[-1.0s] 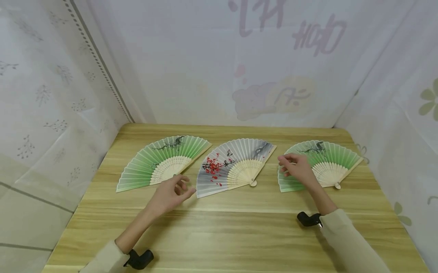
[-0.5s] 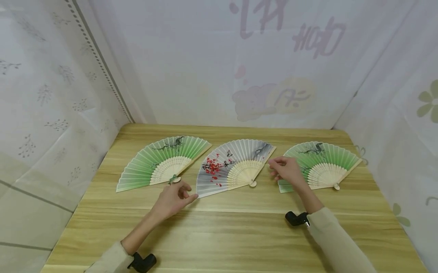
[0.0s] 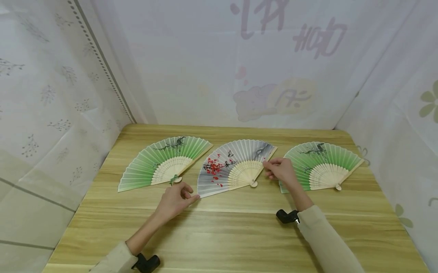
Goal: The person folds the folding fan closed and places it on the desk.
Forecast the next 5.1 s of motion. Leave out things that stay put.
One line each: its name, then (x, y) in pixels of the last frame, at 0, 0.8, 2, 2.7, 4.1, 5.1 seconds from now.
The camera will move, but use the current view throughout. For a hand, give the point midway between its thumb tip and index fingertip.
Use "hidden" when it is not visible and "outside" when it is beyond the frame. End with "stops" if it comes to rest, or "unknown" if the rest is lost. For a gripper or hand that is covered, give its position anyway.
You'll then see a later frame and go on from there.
white folding fan with red blossoms: (235, 163) (235, 163) (242, 145) (243, 134) (240, 127) (238, 129)
left hand: (190, 197) (191, 198) (194, 188) (190, 174) (181, 142) (180, 138)
right hand: (260, 164) (257, 166) (266, 152) (269, 143) (259, 145) (256, 146)

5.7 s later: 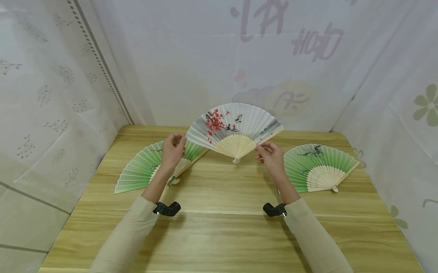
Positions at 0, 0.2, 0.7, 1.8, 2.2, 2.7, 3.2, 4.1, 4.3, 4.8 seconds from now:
left hand: (180, 137) (180, 137) (181, 133) (186, 130) (188, 130) (190, 128) (192, 127) (196, 126) stops
right hand: (253, 146) (251, 146) (250, 147) (249, 147) (249, 147) (247, 147) (247, 147) (244, 148) stops

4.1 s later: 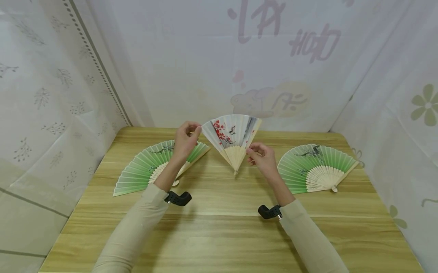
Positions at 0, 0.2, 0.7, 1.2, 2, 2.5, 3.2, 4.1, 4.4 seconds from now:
left hand: (195, 127) (195, 127) (196, 127) (199, 126) (201, 126) (203, 126) (204, 126) (207, 126) (208, 126)

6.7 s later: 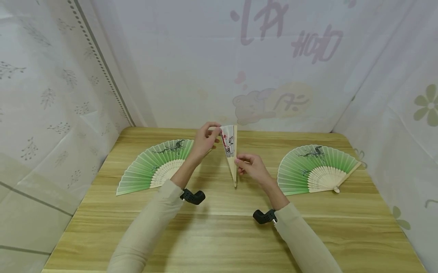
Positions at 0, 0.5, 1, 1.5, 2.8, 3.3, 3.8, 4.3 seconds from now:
white folding fan with red blossoms: (231, 151) (232, 152) (233, 153) (232, 154) (229, 156) (229, 157) (228, 158) (231, 160)
left hand: (215, 127) (218, 133) (220, 133) (220, 132) (219, 136) (219, 135) (220, 137) (223, 145)

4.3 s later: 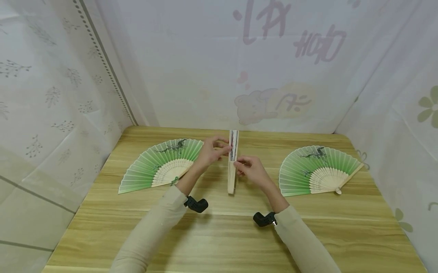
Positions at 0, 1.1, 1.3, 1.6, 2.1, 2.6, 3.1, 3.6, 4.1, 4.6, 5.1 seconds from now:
white folding fan with red blossoms: (233, 160) (236, 171) (236, 173) (237, 175) stops
left hand: (225, 145) (229, 172) (229, 174) (229, 176) (223, 174) (199, 170) (173, 170) (148, 175) (126, 182) (114, 189) (114, 192)
right hand: (228, 164) (234, 172) (233, 173) (234, 175) (237, 172) (228, 166) (214, 163) (198, 165) (191, 167) (186, 167) (184, 166)

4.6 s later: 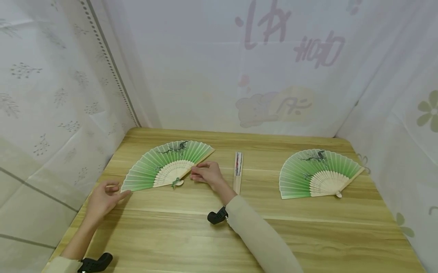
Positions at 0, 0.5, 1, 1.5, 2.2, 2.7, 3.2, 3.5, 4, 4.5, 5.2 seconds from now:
green folding fan with tree motif: (168, 162) (168, 162) (168, 162) (169, 159) (186, 147) (206, 141) (225, 138) (235, 136) (239, 135) (237, 134) (237, 133)
left hand: (117, 189) (117, 191) (117, 193) (117, 192) (136, 174) (155, 163) (174, 155) (181, 150) (183, 148) (181, 146) (181, 142)
right hand: (187, 168) (185, 167) (185, 168) (184, 168) (203, 158) (222, 155) (241, 155) (249, 155) (254, 156) (252, 154) (251, 152)

